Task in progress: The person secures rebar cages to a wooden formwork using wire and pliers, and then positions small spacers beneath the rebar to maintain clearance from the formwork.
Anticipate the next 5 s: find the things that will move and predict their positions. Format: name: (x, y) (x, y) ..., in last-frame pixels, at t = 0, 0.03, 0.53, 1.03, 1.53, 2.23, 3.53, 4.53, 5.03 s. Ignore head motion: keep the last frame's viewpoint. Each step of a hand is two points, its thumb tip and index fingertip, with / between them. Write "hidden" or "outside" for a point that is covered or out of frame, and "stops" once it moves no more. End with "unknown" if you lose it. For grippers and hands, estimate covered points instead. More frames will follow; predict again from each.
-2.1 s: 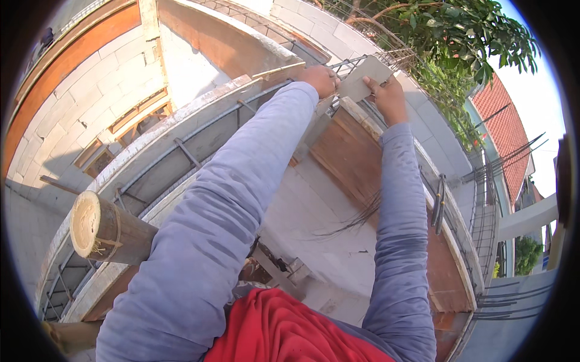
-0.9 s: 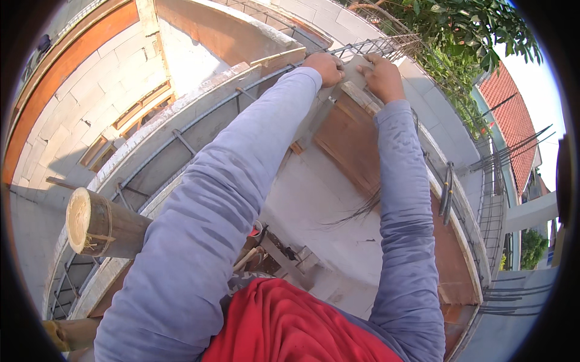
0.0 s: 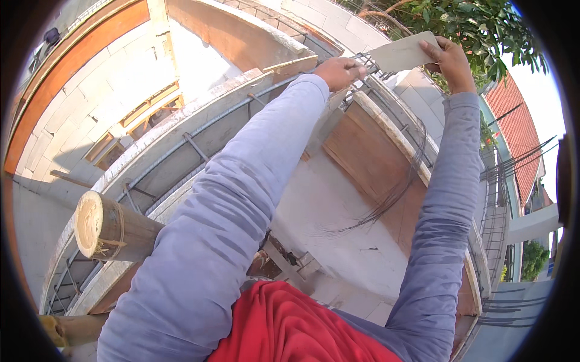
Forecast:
small gray cement board piece: (401, 54) (400, 54) (369, 72) (404, 91) (382, 117) (382, 134) stops
pliers with black and yellow handles: (451, 202) (451, 202) (451, 202) (457, 196) (469, 178) (371, 208) (372, 170) (379, 167) (376, 167)
left hand: (363, 74)/(357, 72) (364, 72)/(357, 71) (349, 46)/(352, 54) (409, 105)/(409, 88) (389, 135)/(399, 124) (368, 125)/(395, 130) (364, 125)/(409, 148) (364, 129)/(411, 153) (361, 127)/(407, 152)
right hand: (415, 44)/(416, 43) (417, 44)/(418, 43) (379, 73)/(387, 72) (449, 200)/(463, 200) (471, 185)/(469, 175) (370, 228)/(362, 205) (359, 172)/(376, 159) (364, 180)/(385, 162) (362, 176)/(382, 161)

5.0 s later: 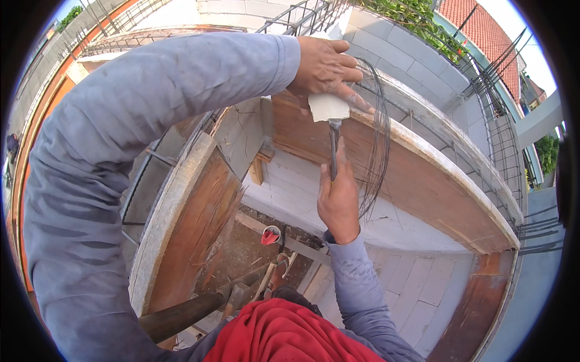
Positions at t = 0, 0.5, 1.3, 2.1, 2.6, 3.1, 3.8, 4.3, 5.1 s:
small gray cement board piece: (327, 101) (333, 104) (298, 10) (287, 18) (291, 31) (285, 37) (277, 50) (275, 55) (288, 61)
pliers with black and yellow handles: (334, 154) (291, 242) hidden (449, 152) stops
left hand: (301, 108)/(371, 115) (315, 106)/(368, 99) outside outside/(291, 3) (268, 59)/(258, 62) (270, 51)/(261, 56) (277, 63)/(269, 59) (267, 50)/(263, 54) (275, 69)/(290, 49)
right hand: (326, 166)/(345, 138) (298, 257)/(279, 211) (405, 81)/(412, 59) (335, 35)/outside (300, 19)/(302, 3) (289, 27)/(286, 9) (276, 52)/(279, 39) (288, 36)/(284, 33) (270, 82)/(291, 62)

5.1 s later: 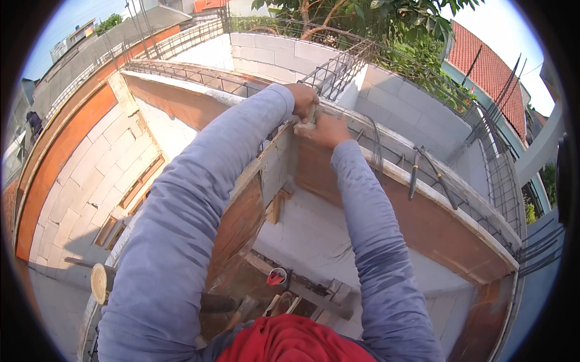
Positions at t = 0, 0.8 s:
left hand: (300, 121)/(312, 106) (319, 114)/(310, 110)

